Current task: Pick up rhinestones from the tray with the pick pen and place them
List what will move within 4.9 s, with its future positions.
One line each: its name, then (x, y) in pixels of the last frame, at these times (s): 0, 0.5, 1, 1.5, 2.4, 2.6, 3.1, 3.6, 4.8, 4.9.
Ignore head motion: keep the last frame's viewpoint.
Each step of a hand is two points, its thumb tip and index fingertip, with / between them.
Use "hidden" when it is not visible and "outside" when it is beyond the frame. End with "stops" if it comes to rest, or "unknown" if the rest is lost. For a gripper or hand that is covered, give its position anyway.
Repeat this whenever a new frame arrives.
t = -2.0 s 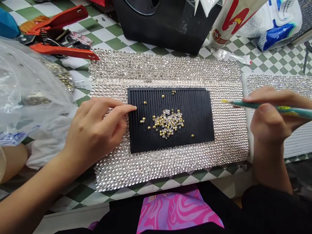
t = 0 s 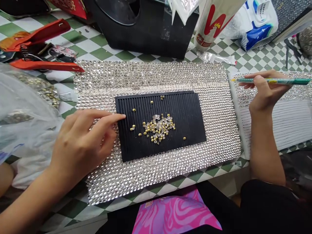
green pick pen with yellow tip: (271, 81) (266, 81) (242, 117) (208, 131) (270, 82) (271, 83) (267, 83) (269, 83) (262, 91) (244, 105)
right hand: (251, 78)/(248, 78) (247, 78)/(244, 80) (213, 113)/(205, 111) (190, 132)/(182, 131) (254, 80)/(250, 81) (253, 81)/(255, 84) (249, 80)/(250, 83) (250, 79)/(248, 83) (240, 87)/(236, 77) (221, 102)/(214, 92)

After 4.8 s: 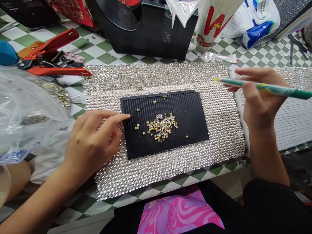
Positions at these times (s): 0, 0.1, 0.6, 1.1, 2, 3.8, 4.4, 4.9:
green pick pen with yellow tip: (262, 87) (245, 101) (209, 119) (239, 105) (270, 79) (263, 79) (262, 86) (246, 112)
right hand: (240, 84)/(236, 75) (221, 100)/(215, 90) (191, 120)/(183, 123) (218, 101)/(209, 101) (248, 77)/(249, 82) (258, 79)/(247, 75) (247, 84)/(241, 82) (222, 104)/(212, 102)

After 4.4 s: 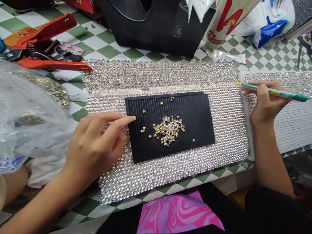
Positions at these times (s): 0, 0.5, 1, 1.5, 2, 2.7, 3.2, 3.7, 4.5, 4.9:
green pick pen with yellow tip: (273, 92) (263, 121) (219, 131) (284, 92) (267, 94) (270, 96) (225, 130) (236, 126) (216, 129) (242, 120)
right hand: (257, 88)/(251, 85) (236, 110)/(225, 107) (199, 127)/(191, 126) (267, 84)/(260, 82) (253, 87)/(248, 85) (256, 89)/(251, 84) (204, 125)/(193, 124) (212, 118)/(202, 116) (197, 125)/(188, 124) (217, 115)/(206, 111)

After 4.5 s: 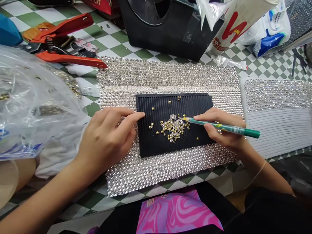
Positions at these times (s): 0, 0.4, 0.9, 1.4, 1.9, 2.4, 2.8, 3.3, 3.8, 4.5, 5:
green pick pen with yellow tip: (221, 127) (245, 119) (268, 97) (269, 97) (229, 122) (224, 124) (250, 116) (269, 95) (269, 95) (220, 128) (265, 105)
right hand: (203, 123)/(195, 121) (221, 114)/(212, 111) (254, 91)/(249, 88) (255, 90)/(250, 88) (210, 120)/(200, 118) (205, 122)/(196, 120) (228, 110)/(220, 105) (253, 90)/(246, 87) (254, 90)/(248, 87) (200, 125)/(192, 123) (248, 97)/(240, 94)

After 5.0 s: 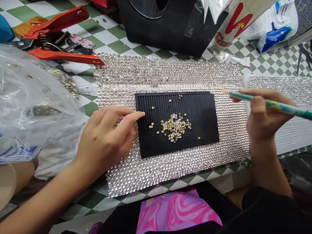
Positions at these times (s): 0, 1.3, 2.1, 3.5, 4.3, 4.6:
green pick pen with yellow tip: (271, 104) (275, 105) (224, 131) (269, 92) (226, 129) (228, 128)
right hand: (252, 96)/(243, 92) (255, 97)/(249, 93) (204, 128)/(193, 126) (252, 88)/(246, 84) (206, 127)/(196, 124) (207, 126)/(197, 124)

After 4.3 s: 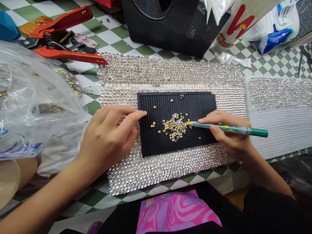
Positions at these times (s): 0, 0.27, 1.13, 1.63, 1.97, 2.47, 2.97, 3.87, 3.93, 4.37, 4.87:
green pick pen with yellow tip: (228, 129) (229, 128) (267, 97) (266, 97) (273, 99) (227, 128) (266, 111) (265, 96) (270, 96) (263, 95) (256, 127)
right hand: (208, 127)/(198, 124) (209, 126)/(199, 124) (251, 91)/(246, 87) (250, 91)/(245, 86) (257, 93)/(250, 88) (205, 125)/(196, 125) (244, 103)/(235, 101) (251, 88)/(246, 86) (254, 88)/(249, 85) (247, 89)/(243, 86) (225, 119)/(221, 111)

